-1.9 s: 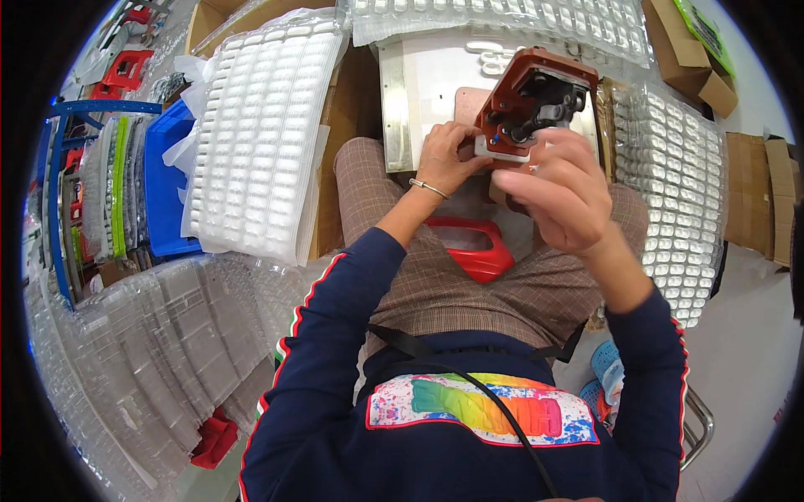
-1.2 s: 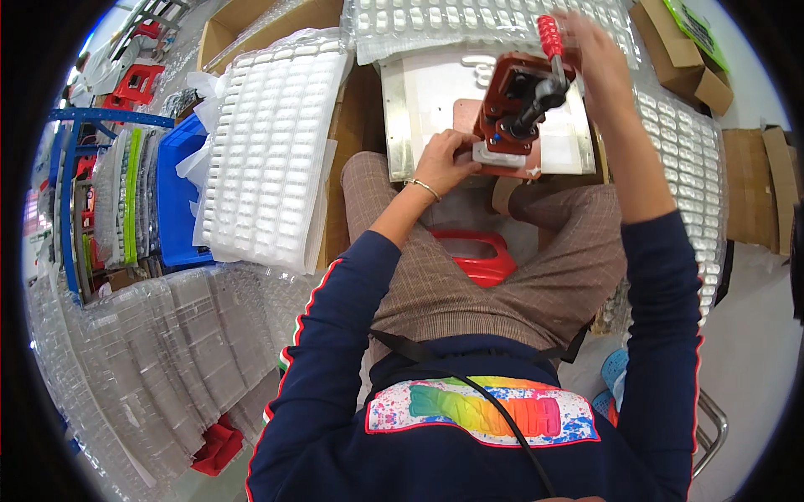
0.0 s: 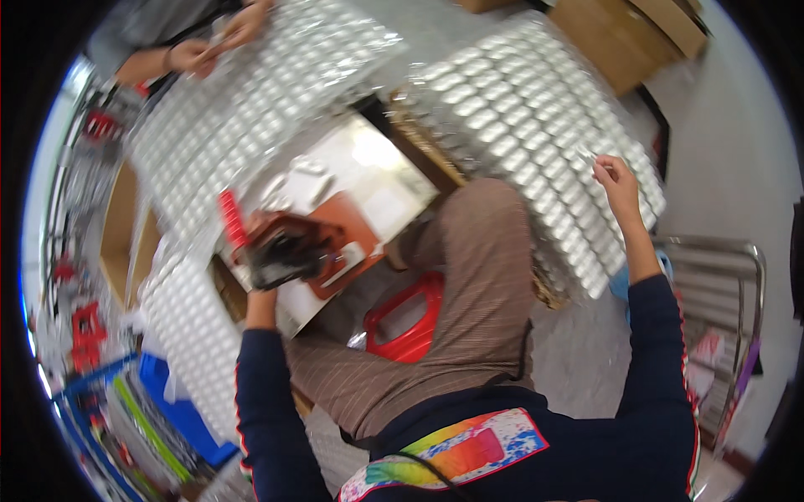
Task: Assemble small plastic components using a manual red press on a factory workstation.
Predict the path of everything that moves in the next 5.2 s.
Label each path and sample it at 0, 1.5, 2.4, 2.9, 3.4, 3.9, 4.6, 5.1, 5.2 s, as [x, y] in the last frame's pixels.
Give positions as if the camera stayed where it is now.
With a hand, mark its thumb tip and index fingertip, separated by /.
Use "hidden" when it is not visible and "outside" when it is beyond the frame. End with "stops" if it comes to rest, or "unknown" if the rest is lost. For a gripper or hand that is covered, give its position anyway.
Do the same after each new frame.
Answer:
red-handled press lever: [232, 220] [232, 220] [201, 274] [196, 321] [319, 305] [227, 217] stops
small white oblong plastic component: hidden [280, 257] [348, 258] [351, 253] [345, 260] [345, 257] [344, 267] [540, 146] [584, 141]
left hand: [295, 238]/[291, 222] [288, 264]/[275, 258] [350, 269]/[327, 258] [348, 262]/[326, 252] [343, 271]/[320, 258] [341, 273]/[319, 259] [294, 217]/[294, 201] [312, 191]/[310, 178] [287, 193]/[284, 182]
right hand: [594, 165]/[593, 161] [574, 121]/[564, 105] [154, 182]/[157, 187] [151, 199]/[150, 206] [316, 338]/[283, 352] [193, 152]/[204, 144] [351, 266]/[352, 253] [552, 155]/[552, 151] [593, 153]/[594, 149]

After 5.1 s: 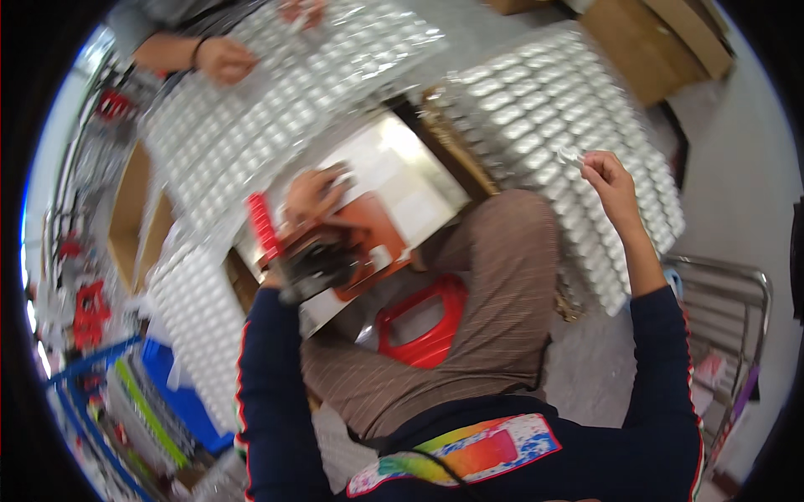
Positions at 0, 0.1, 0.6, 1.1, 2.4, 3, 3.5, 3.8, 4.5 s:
red-handled press lever: [263, 226] [263, 226] [263, 226] [263, 226] [317, 298] [324, 284] [266, 221] stops
small white oblong plastic component: [572, 159] [612, 156] [649, 150] hidden hidden hidden hidden hidden hidden
small white oblong plastic component: hidden hidden hidden [304, 283] [369, 262] [367, 261] [369, 261] [366, 267] [638, 150]
left hand: [337, 188]/[336, 174] [310, 188]/[308, 177] [272, 257]/[264, 244] [317, 279]/[306, 272] [366, 275]/[343, 260] [362, 273]/[341, 256] [309, 247]/[303, 237] [302, 201]/[292, 192] [261, 267]/[256, 262]
right hand: [583, 170]/[583, 165] [621, 169]/[622, 165] [661, 153]/[660, 151] [653, 144]/[649, 129] [280, 330]/[256, 317] [275, 294]/[259, 291] [392, 235]/[391, 226] [386, 263]/[381, 250] [632, 149]/[632, 145]

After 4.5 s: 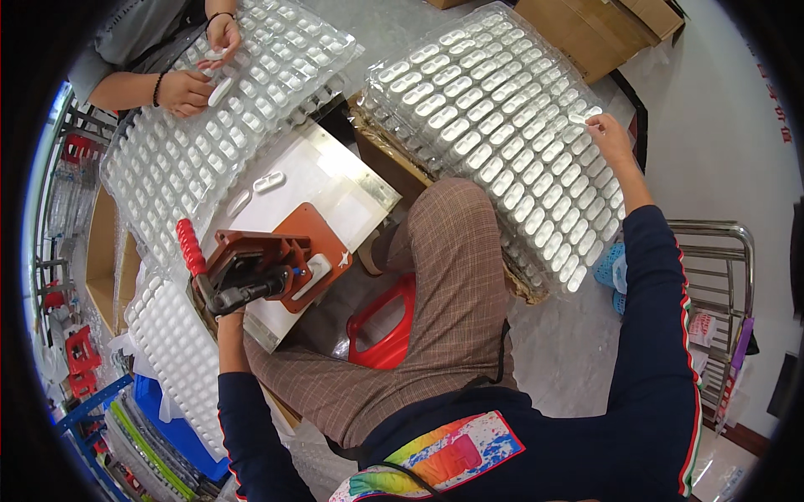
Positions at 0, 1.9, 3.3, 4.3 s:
red-handled press lever: [191, 247] [208, 262] [188, 244] [188, 244]
small white oblong plastic component: hidden [314, 270] [312, 275] [565, 112]
left hand: [223, 292]/[218, 288] [315, 284]/[290, 270] [257, 223]/[251, 205] [259, 296]/[252, 293]
right hand: [573, 119]/[574, 115] [142, 262]/[153, 259] [333, 270]/[325, 258] [578, 113]/[578, 112]

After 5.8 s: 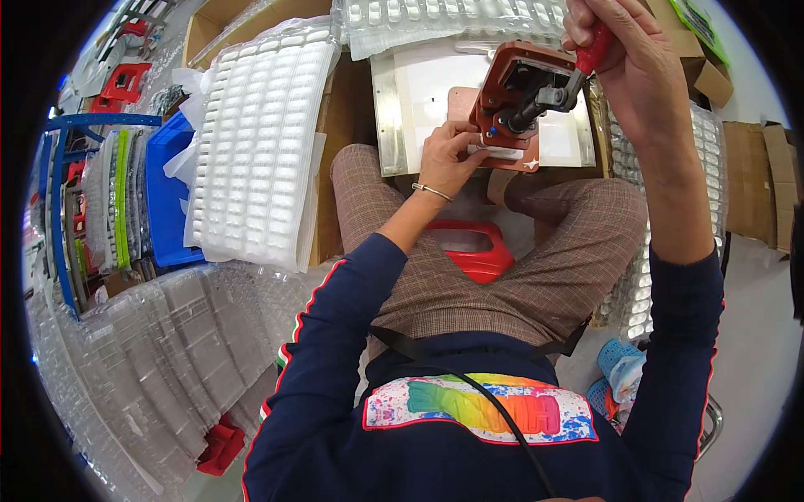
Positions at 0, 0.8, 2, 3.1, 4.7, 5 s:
red-handled press lever: [595, 45] [539, 155] [555, 29] [555, 29] [597, 65] [544, 153]
small white oblong plastic component: [496, 152] [493, 151] [491, 153] [714, 230] hidden hidden
left hand: [485, 154]/[481, 140] [478, 157]/[470, 133] [464, 80]/[470, 72] [377, 113]/[373, 101] [478, 159]/[473, 130] [475, 158]/[473, 132]
right hand: outside [499, 180]/[472, 161] [509, 162]/[514, 150] [718, 237]/[717, 235] [620, 22]/[575, 13] [500, 173]/[483, 161]

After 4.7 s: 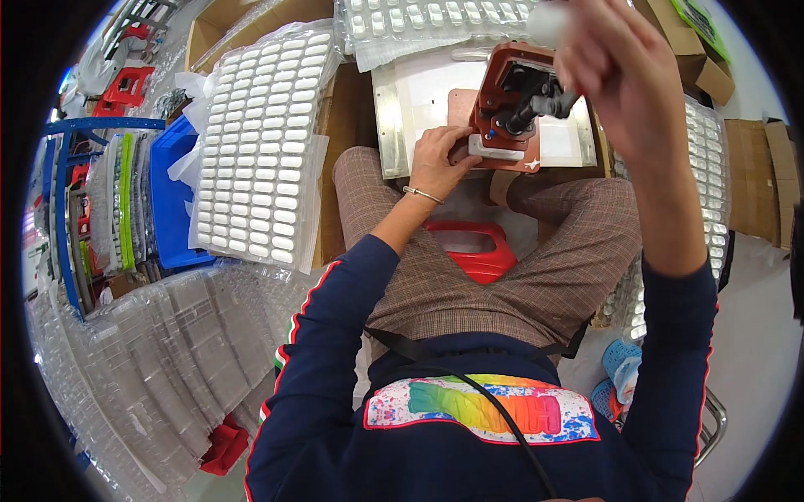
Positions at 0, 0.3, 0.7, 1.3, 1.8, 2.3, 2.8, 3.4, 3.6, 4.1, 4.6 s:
red-handled press lever: [595, 65] [544, 154] [598, 94] [557, 30] stops
small white oblong plastic component: [496, 151] [499, 152] [497, 151] [499, 152] [501, 158] [698, 228] [718, 221] hidden hidden hidden hidden
small white oblong plastic component: hidden hidden hidden hidden hidden hidden hidden [416, 116] [437, 117] [502, 152] [501, 152]
left hand: [480, 160]/[475, 131] [478, 159]/[475, 133] [476, 157]/[471, 133] [462, 118]/[463, 108] [476, 72]/[473, 63] [401, 85]/[399, 75] [376, 123]/[368, 105] [421, 125]/[418, 111] [439, 127]/[438, 112] [486, 157]/[484, 134] [489, 156]/[479, 140]
right hand: [617, 20]/[572, 12] [500, 174]/[483, 163] [586, 65]/[546, 53] [533, 154]/[533, 145] [540, 160]/[541, 155] [703, 238]/[701, 235] [725, 232]/[724, 229] [711, 196]/[712, 186] [692, 161]/[692, 148] [613, 74]/[602, 58] outside

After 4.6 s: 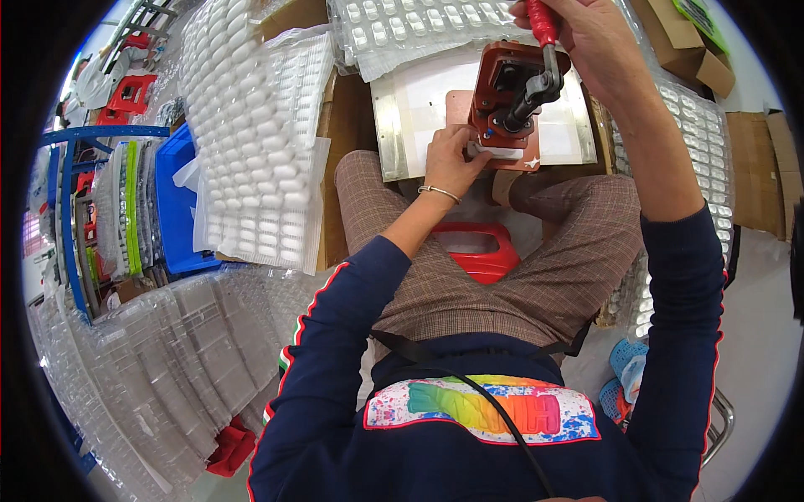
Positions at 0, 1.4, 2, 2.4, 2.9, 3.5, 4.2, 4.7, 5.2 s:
red-handled press lever: [540, 20] [593, 66] [541, 24] [541, 24] [541, 24] [541, 24] [541, 24] [538, 22] [564, 80]
small white oblong plastic component: [498, 152] [495, 150] [489, 155] [592, 164] [677, 183] [720, 199] hidden hidden hidden
small white oblong plastic component: hidden hidden hidden hidden hidden hidden [452, 138] [497, 149] [495, 151]
left hand: [486, 156]/[475, 141] [477, 158]/[472, 134] [465, 103]/[467, 90] [500, 90]/[513, 71] [426, 66]/[441, 71] [389, 114]/[391, 93] [450, 148]/[450, 127] [486, 157]/[480, 138] [474, 160]/[467, 134]
right hand: outside [591, 14]/outside [514, 158]/[516, 151] [509, 160]/[514, 151] [683, 193]/[682, 190] [728, 206]/[728, 206] [700, 156]/[700, 140] outside [574, 68]/[530, 48]

